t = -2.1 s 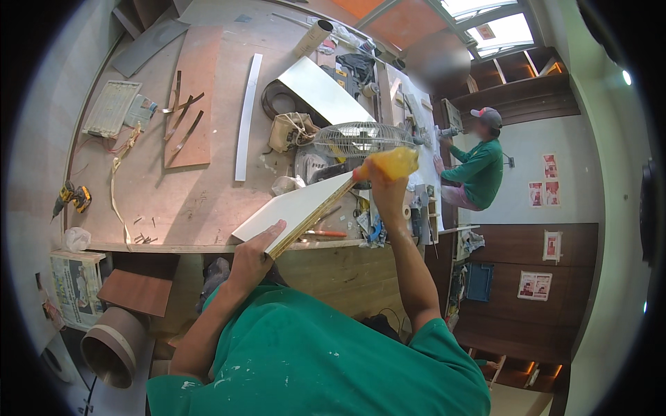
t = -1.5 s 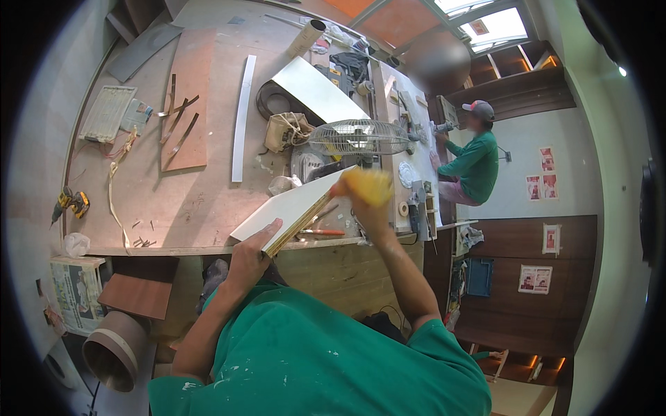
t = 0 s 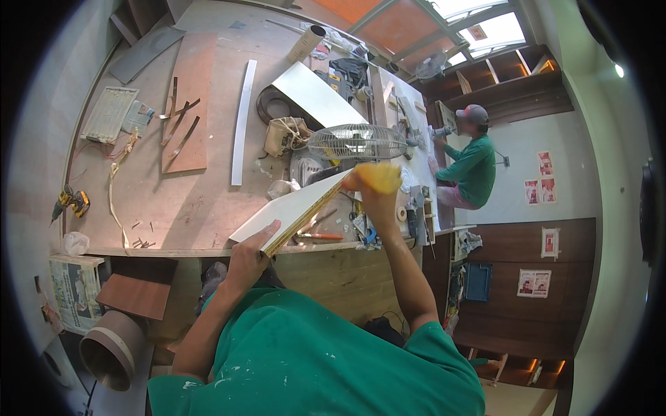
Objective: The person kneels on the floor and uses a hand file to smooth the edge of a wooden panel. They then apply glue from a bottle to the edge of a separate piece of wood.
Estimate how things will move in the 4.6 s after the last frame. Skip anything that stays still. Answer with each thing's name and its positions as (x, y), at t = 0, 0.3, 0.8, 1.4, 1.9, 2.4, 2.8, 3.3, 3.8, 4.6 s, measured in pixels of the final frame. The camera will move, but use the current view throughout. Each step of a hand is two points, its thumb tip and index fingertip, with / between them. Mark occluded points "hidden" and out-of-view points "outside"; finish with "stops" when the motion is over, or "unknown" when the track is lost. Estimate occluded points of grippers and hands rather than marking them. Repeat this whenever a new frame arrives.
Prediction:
white and brown laminated wooden panel: (290, 212) (292, 210) (291, 212) (295, 207) (279, 178) (220, 105) (277, 174) (282, 232) (284, 264) (273, 258)
yellow glue bottle with red cap: (376, 178) (346, 215) (325, 233) (288, 265) (399, 276) (338, 250) (439, 211) (418, 193) (408, 231) (381, 226)
left hand: (270, 250)/(277, 221) (274, 247)/(276, 220) (274, 247)/(277, 221) (274, 252)/(276, 226) (255, 207)/(247, 205) (101, 143)/(109, 117) (39, 194)/(57, 170) (178, 223)/(191, 224) (200, 241)/(212, 242) (200, 252)/(212, 255)
right hand: (358, 172)/(359, 170) (332, 198)/(329, 194) (299, 235)/(298, 222) (272, 261)/(268, 247) (383, 265)/(382, 261) (333, 246)/(321, 237) (442, 213)/(436, 204) (422, 186)/(413, 181) (412, 224)/(398, 217) (379, 215)/(368, 212)

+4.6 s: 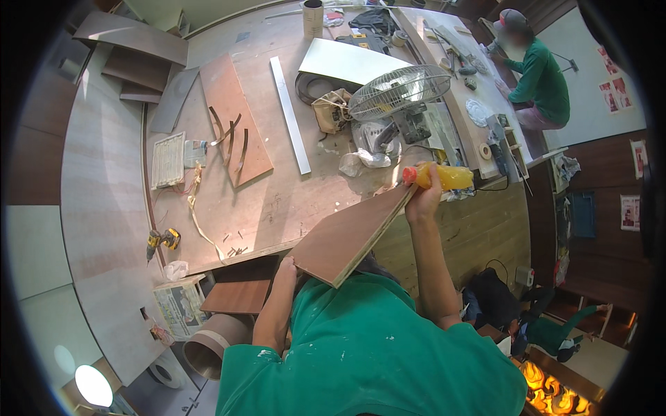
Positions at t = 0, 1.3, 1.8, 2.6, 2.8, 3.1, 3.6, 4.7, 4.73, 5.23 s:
white and brown laminated wooden panel: (349, 235) (369, 191) (377, 185) (368, 190) (366, 192) (366, 193) (368, 190) (359, 196) stops
yellow glue bottle with red cap: (441, 177) (428, 204) (401, 230) (419, 181) (439, 160) (440, 157) (447, 152) (416, 180) (418, 179) (419, 172)
left hand: (287, 245)/(300, 244) (366, 207)/(358, 195) (360, 210)/(351, 199) (351, 215)/(342, 206) (348, 217)/(340, 209) (348, 218)/(339, 209) (345, 221)/(343, 211) (344, 218)/(336, 211) (343, 218)/(335, 211) (348, 212)/(338, 203)
right hand: (435, 165)/(422, 164) (390, 193)/(393, 185) (371, 203)/(378, 196) (401, 168)/(403, 167) (414, 155)/(414, 156) (419, 151)/(419, 150) (429, 146)/(426, 145) (404, 164)/(403, 162) (398, 171)/(398, 168) (388, 171)/(389, 171)

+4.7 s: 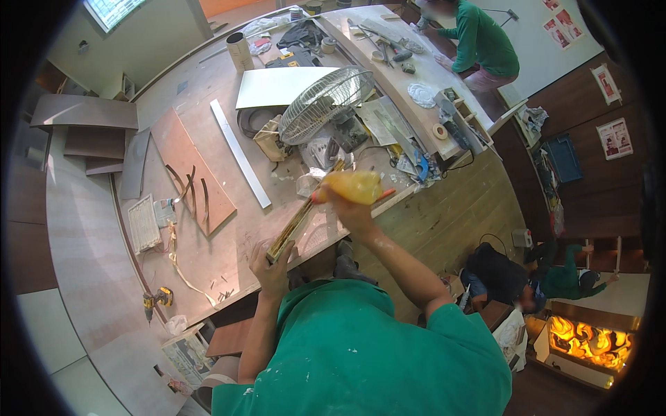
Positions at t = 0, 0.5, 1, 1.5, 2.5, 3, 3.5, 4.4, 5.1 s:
white and brown laminated wooden panel: (299, 219) (300, 215) (313, 198) (298, 227) (307, 211) (289, 209) (284, 229) (364, 197) (237, 214)
yellow glue bottle with red cap: (351, 187) (347, 181) (325, 232) (333, 209) (378, 146) (383, 223) (389, 248) (370, 194) (368, 190)
left hand: (290, 244)/(280, 239) (294, 236)/(282, 231) (299, 235)/(286, 229) (300, 234)/(287, 230) (293, 244)/(281, 238) (267, 232)/(259, 228) (245, 242)/(241, 233) (330, 237)/(323, 225) (160, 291)/(144, 274)
right hand: (326, 185)/(327, 182) (314, 189)/(316, 189) (290, 228)/(293, 217) (294, 221)/(296, 215) (355, 146)/(355, 146) (373, 216)/(367, 221) (383, 250)/(386, 253) (367, 206)/(371, 201) (330, 204)/(323, 171)

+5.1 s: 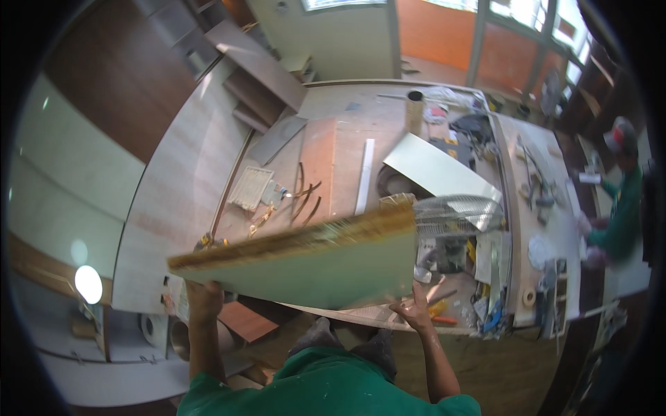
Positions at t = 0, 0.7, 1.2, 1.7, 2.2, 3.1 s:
white and brown laminated wooden panel: (312, 265) (283, 275) (274, 224) (294, 168) (312, 136) (331, 140)
left hand: (214, 274)/(214, 250) (217, 274)/(230, 271) (248, 240)/(249, 235) (270, 172)/(273, 172) (297, 135)/(300, 136) (302, 135)/(308, 143)
right hand: (388, 306)/(406, 278) (327, 266)/(349, 265) (307, 204)/(320, 193) (362, 257)/(368, 257) (352, 229)/(370, 219) (350, 228)/(367, 217)

